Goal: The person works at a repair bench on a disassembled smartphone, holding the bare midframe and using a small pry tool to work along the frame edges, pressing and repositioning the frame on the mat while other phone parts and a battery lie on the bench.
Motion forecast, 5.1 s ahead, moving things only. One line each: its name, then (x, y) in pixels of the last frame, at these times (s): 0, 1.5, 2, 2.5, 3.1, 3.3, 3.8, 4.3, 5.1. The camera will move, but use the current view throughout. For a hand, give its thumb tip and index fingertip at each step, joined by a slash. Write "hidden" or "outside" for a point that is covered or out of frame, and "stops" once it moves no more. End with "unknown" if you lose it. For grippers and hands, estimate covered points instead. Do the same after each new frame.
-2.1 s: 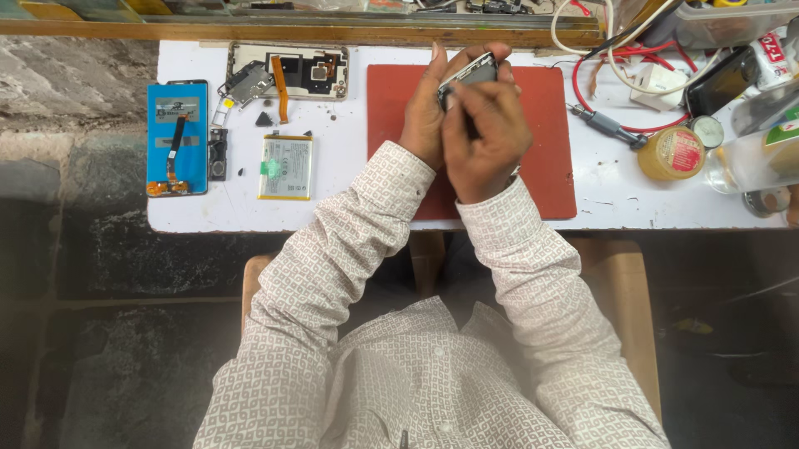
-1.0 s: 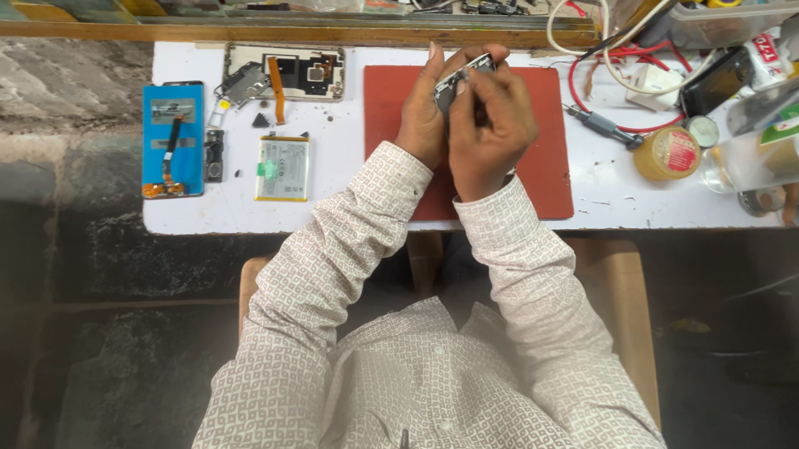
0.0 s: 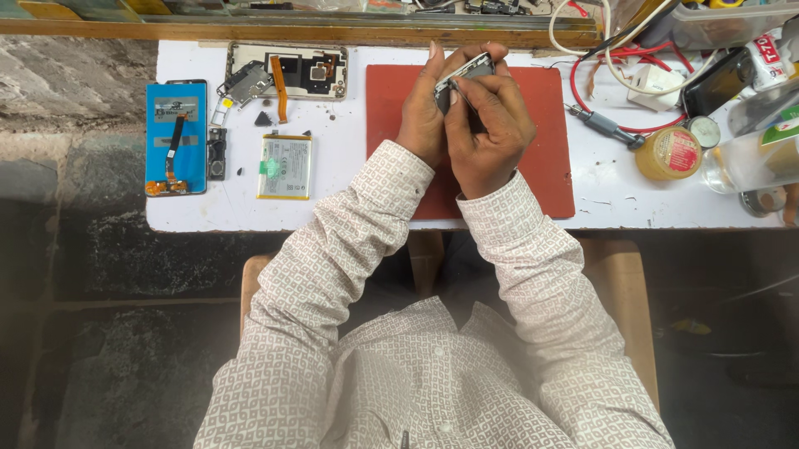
gray smartphone midframe with white edges: (462, 90) (454, 95) (477, 122) (511, 110) (506, 104) (501, 101) (490, 95) (489, 88) (498, 103)
small flat metal pry blade: (454, 85) (463, 74) (540, 76) (552, 89) (528, 100) (522, 101) (508, 98) (511, 93) (548, 86)
left hand: (428, 45)/(491, 53) (427, 43)/(490, 50) (433, 36)/(505, 51) (460, 63)/(463, 55) (471, 71)/(474, 64) (472, 74)/(471, 69) (465, 69)/(455, 84) (458, 64)/(452, 73) (441, 61)/(444, 57)
right hand: (456, 92)/(458, 79) (469, 87)/(473, 70) (530, 71)/(534, 74) (542, 78)/(551, 79) (529, 95)/(534, 89) (525, 97)/(528, 93) (510, 95)/(512, 90) (513, 87)/(517, 80) (532, 73)/(541, 76)

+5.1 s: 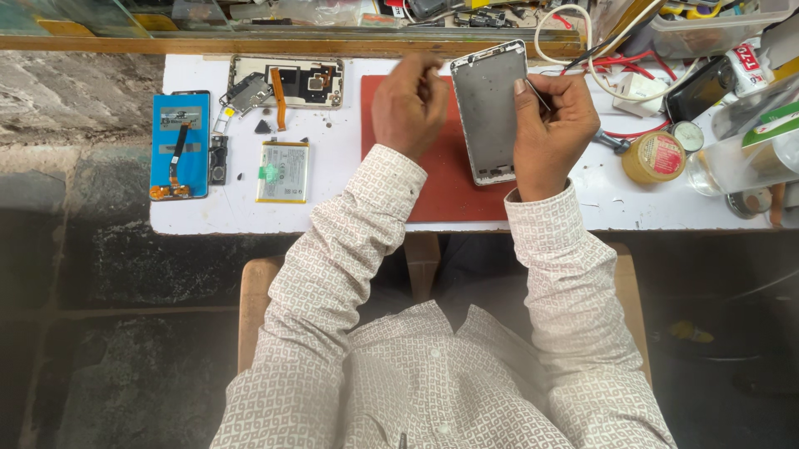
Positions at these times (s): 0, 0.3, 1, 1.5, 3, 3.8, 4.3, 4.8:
gray smartphone midframe with white edges: (491, 112) (488, 117) (473, 121) (483, 117) (461, 121) (460, 130) stops
small flat metal pry blade: (538, 95) (530, 107) (491, 124) (503, 117) hidden hidden hidden hidden
left hand: (435, 73)/(438, 69) (453, 70)/(453, 76) (436, 77)/(437, 81) (444, 76)/(450, 68) (460, 78)/(456, 51) (472, 79)/(480, 52) (474, 79)/(483, 56) (477, 82)/(484, 57)
right hand: (522, 83)/(531, 85) (516, 91)/(525, 95) (490, 123)/(495, 120) (503, 114)/(508, 111) (479, 85)/(489, 64) (467, 60)/(470, 53) stops

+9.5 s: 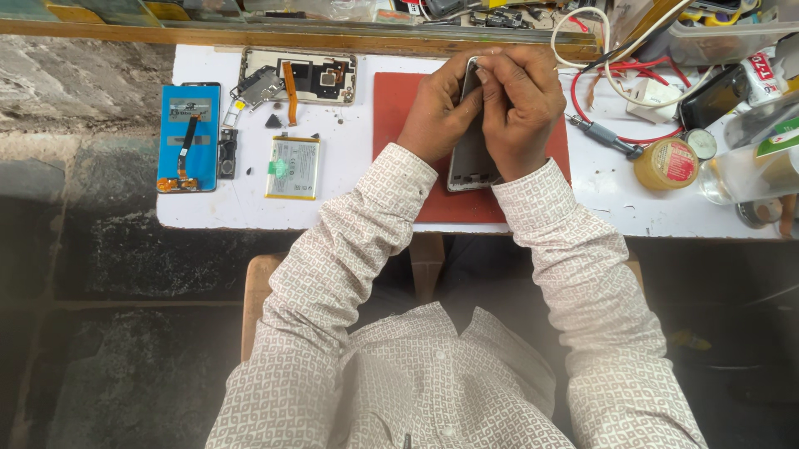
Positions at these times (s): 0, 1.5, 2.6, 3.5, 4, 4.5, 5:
gray smartphone midframe with white edges: (474, 127) (474, 130) (479, 132) (478, 136) (478, 133) (476, 131) (488, 119)
small flat metal pry blade: hidden hidden (508, 92) (495, 99) (498, 95) (500, 90) (537, 73)
left hand: (487, 89)/(497, 52) (484, 92)/(490, 70) (463, 74)/(463, 56) (461, 70)/(457, 62) (457, 70)/(457, 65) (451, 71)/(447, 73) (405, 52)/(393, 34)
right hand: (483, 67)/(486, 58) (483, 74)/(480, 66) (502, 85)/(508, 82) (491, 92)/(495, 90) (496, 92)/(500, 87) (497, 88)/(500, 81) (516, 66)/(534, 62)

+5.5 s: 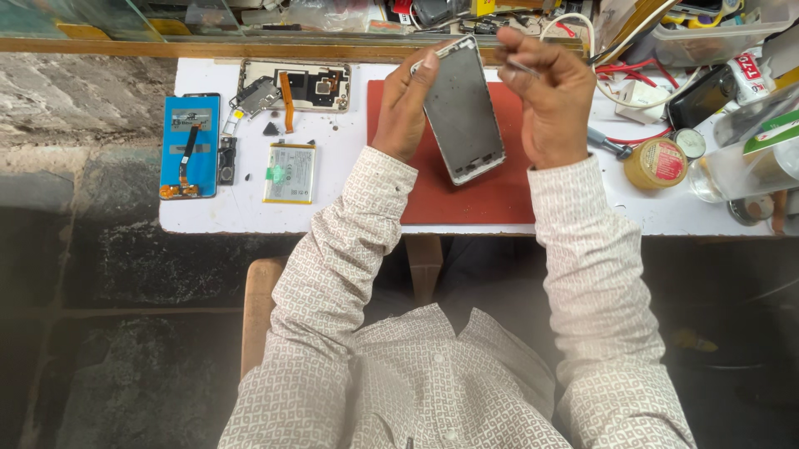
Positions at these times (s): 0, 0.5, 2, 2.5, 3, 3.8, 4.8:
gray smartphone midframe with white edges: (459, 110) (481, 130) (483, 161) stops
small flat metal pry blade: (522, 67) (522, 123) hidden hidden hidden hidden hidden
left hand: (430, 58)/(455, 45) (449, 112)/(450, 84) (447, 160)/(451, 134) stops
right hand: (506, 75)/(518, 59) (507, 135)/(513, 121) (443, 139)/(437, 135) (435, 143)/(438, 137) (436, 138)/(436, 135) (439, 128)/(438, 125) (436, 141)/(433, 136)

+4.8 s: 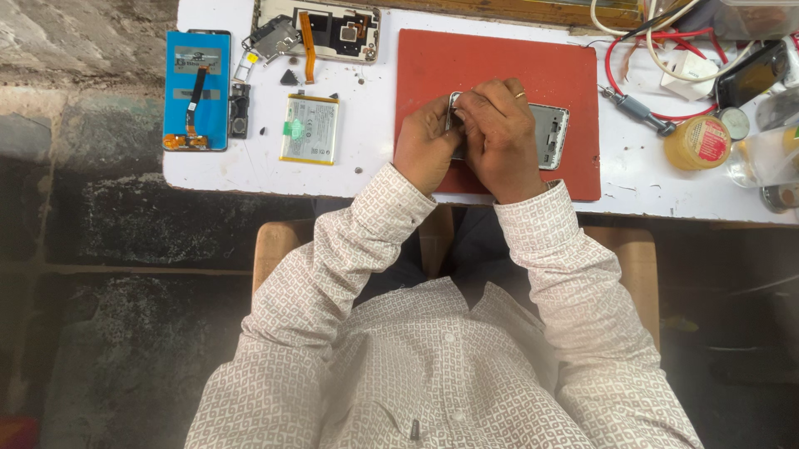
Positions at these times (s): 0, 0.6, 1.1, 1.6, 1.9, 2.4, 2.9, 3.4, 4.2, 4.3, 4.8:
left hand: (464, 130)/(475, 104) (461, 130)/(472, 100) (462, 127)/(474, 104) (463, 128)/(474, 102) (460, 129)/(472, 99) (461, 128)/(474, 105) (458, 129)/(471, 97) (461, 126)/(472, 101) (462, 125)/(470, 95) (466, 125)/(473, 96) (448, 118)/(445, 96)
right hand: (462, 105)/(459, 99) (464, 100)/(462, 94) (463, 97)/(464, 93) (462, 105)/(455, 98) (463, 98)/(462, 92) (463, 99)/(462, 93) (461, 95)/(461, 90) (462, 102)/(458, 96) (466, 95)/(466, 89) (496, 88)/(497, 85) (533, 88)/(539, 86)

